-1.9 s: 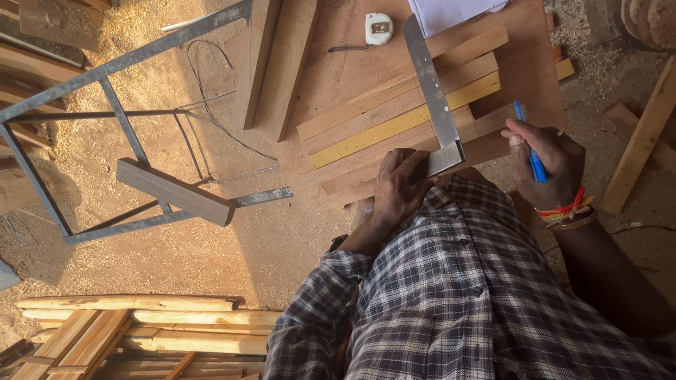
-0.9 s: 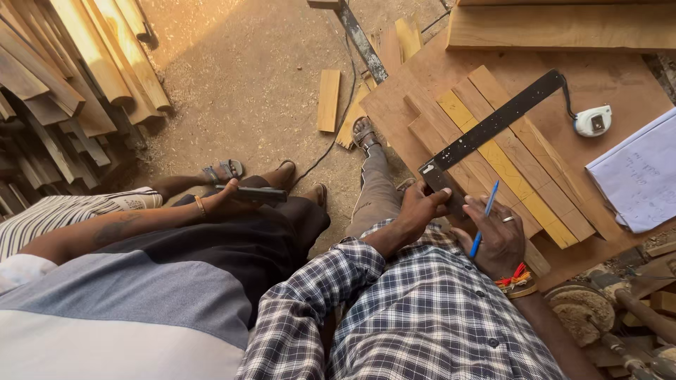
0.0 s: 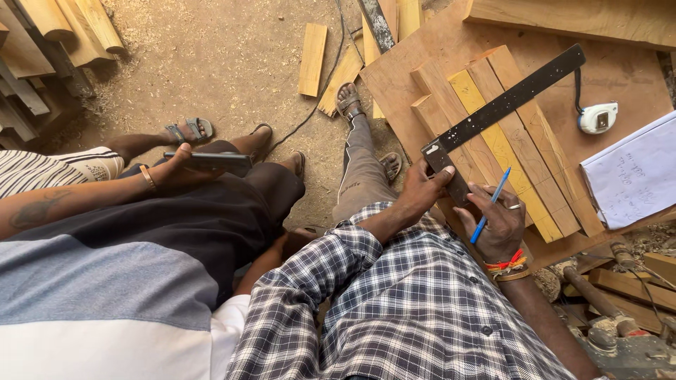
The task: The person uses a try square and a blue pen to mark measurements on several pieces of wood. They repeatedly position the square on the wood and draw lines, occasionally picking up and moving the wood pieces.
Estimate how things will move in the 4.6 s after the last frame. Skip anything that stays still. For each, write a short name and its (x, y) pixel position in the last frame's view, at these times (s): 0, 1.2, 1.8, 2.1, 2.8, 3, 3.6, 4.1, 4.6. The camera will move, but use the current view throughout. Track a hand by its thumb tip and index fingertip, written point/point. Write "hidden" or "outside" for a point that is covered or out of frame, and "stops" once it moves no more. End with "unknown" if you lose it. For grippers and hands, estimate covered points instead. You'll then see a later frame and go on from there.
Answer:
metal try square: (489, 114) (489, 113) (488, 114) (488, 108) (475, 114) (463, 122) (495, 102) (482, 111) (472, 82)
blue pen: (490, 206) (494, 204) (493, 204) (526, 178) (472, 105) (479, 97) (446, 122) (509, 116) (475, 176)
left hand: (450, 168)/(448, 166) (451, 168)/(448, 164) (451, 168)/(449, 163) (449, 166)/(447, 160) (452, 164)/(450, 157) (452, 162)/(450, 157) (454, 164)/(453, 161) (450, 164)/(448, 160) (436, 140)/(435, 136)
right hand: (457, 209)/(470, 195) (457, 208)/(472, 194) (456, 209)/(470, 195) (507, 169)/(499, 157) (450, 110)/(457, 111) (459, 102)/(462, 106) (433, 124)/(436, 125) (488, 107)/(486, 103) (446, 185)/(455, 162)

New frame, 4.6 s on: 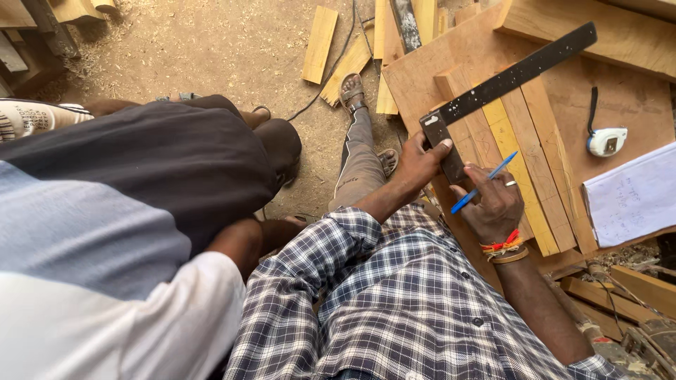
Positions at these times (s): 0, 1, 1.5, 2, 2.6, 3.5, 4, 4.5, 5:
metal try square: (494, 88) (495, 93) (496, 93) (486, 103) (487, 99) (517, 109) (548, 158) (524, 146) (517, 148)
blue pen: (485, 183) (489, 187) (537, 152) (527, 72) (675, 209) (526, 218) (611, 191) (584, 159) (577, 159)
left hand: (449, 142)/(447, 138) (452, 148)/(450, 142) (450, 147)/(447, 141) (453, 148)/(449, 142) (444, 147)/(443, 146) (500, 203)/(488, 190) (481, 190)/(484, 146) (468, 188)/(479, 153) (466, 183)/(480, 156)
right hand: (454, 188)/(468, 166) (457, 193)/(472, 174) (529, 140)/(513, 130) (501, 71)/(502, 79) outside/(667, 183) (493, 221)/(525, 203) (601, 160)/(581, 159) (558, 151)/(563, 141) (553, 150)/(560, 144)

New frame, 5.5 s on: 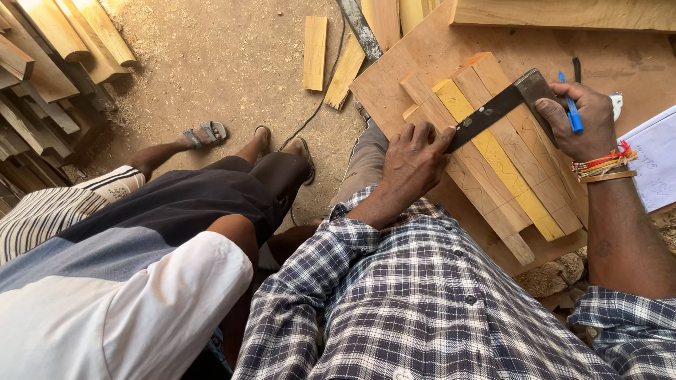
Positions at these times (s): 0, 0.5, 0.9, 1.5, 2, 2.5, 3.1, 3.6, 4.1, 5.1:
metal try square: (494, 109) (492, 110) (488, 117) (489, 123) (504, 114) (561, 157) (461, 21) outside outside outside
blue pen: (569, 102) (573, 102) (567, 81) (544, 68) (556, 57) (642, 118) (562, 176) (516, 202) (513, 235) (516, 246)
left hand: (448, 158)/(452, 129) (445, 156)/(450, 130) (440, 157)/(449, 132) (445, 160)/(454, 135) (446, 164)/(454, 135) (464, 188)/(449, 176) (388, 98)/(379, 111) (342, 38)/(338, 59) (342, 59)/(335, 70) outside
right hand: (539, 100)/(547, 93) (547, 104)/(550, 87) (540, 74)/(527, 84) (516, 77)/(524, 84) (556, 62)/(568, 59) (628, 104)/(614, 112) (540, 172)/(562, 166) (491, 196)/(510, 187) (488, 225)/(506, 220) (494, 235)/(514, 231)

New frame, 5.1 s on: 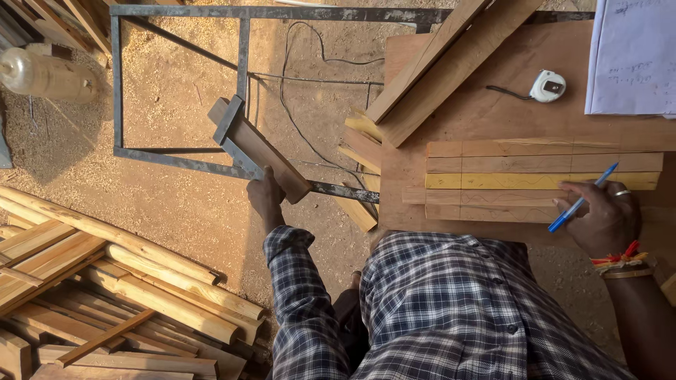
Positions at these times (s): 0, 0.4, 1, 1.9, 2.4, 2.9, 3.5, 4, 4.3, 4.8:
metal try square: (237, 154) (242, 158) (248, 142) stops
blue pen: (583, 197) (570, 189) (590, 196) (657, 158) (665, 251) (588, 250) (624, 252) (516, 218) (505, 216) (583, 240)
wide wooden plank: (431, 55) (431, 55) (431, 55) (526, 96) (508, 223) (474, 189) (450, 184) (432, 173) (432, 169) (437, 174)
left hand: (267, 166)/(272, 183) (278, 168)/(269, 188) (381, 118)/(353, 96) (391, 164)/(396, 164) (351, 163)/(386, 147) (385, 149)/(426, 126) (384, 170)/(439, 132) (386, 171)/(458, 139) (390, 170)/(463, 137) (376, 155)/(432, 126)
right hand: (556, 204)/(565, 188) (545, 193)/(555, 173) (557, 193)/(574, 179) (653, 129)/(624, 116) (618, 279)/(606, 252) (560, 292)/(539, 212) (581, 245)/(575, 219) (467, 192)/(465, 181) (462, 191)/(457, 180) (540, 213)/(533, 197)

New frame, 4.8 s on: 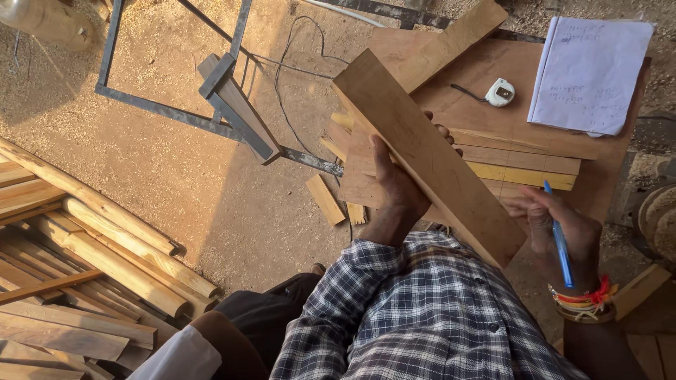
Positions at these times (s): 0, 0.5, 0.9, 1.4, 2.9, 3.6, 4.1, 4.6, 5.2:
blue pen: (558, 234) (551, 196) (519, 247) (528, 233) (553, 237) (590, 195) (654, 275) (595, 222) (595, 211)
wide wooden plank: (430, 158) (456, 129) (421, 162) (429, 147) (431, 145) (492, 113) (566, 212) (538, 174) (522, 168)
left hand: (370, 137)/(428, 115) (483, 184)/(447, 131) (378, 141)/(413, 140) (381, 137)/(433, 133) (414, 137)/(432, 125) (442, 122)/(450, 104) (486, 219)/(466, 195) (392, 183)/(394, 180) (416, 178)/(401, 171)
right hand: (522, 207)/(516, 192) (505, 177)/(482, 186) (476, 234)/(499, 215) (493, 222)/(516, 197) (500, 208)/(499, 197) (537, 198)/(558, 152) (627, 225)/(627, 208) (579, 190)/(572, 192) (568, 188)/(574, 190)

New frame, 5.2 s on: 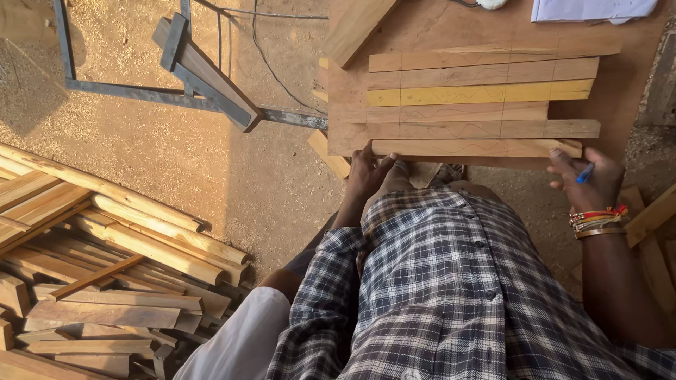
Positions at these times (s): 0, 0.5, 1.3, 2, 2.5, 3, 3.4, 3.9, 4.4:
metal try square: (201, 87) (201, 87) (201, 87) (160, 94) (141, 80) outside outside hidden outside
blue pen: (584, 173) (559, 180) (564, 190) (584, 224) (606, 233) (416, 82) (532, 147) (594, 112) (612, 91)
wide wooden plank: (475, 148) (479, 149) (451, 160) (345, 93) stops
left hand: (395, 155)/(381, 148) (391, 159)/(369, 141) (395, 164)/(370, 143) (211, 119)/(196, 131) (181, 109)/(183, 114) (337, 94)/(319, 95) (415, 114)/(380, 45) (472, 163)/(475, 120) (427, 161)/(430, 127)
right hand: (555, 151)/(562, 152) (530, 168)/(545, 154) (539, 180)/(556, 182) (560, 211)/(566, 213) (561, 229)/(573, 228) (370, 90)/(396, 33) (490, 127)/(483, 105) (543, 94)/(519, 95) (549, 86)/(570, 60)

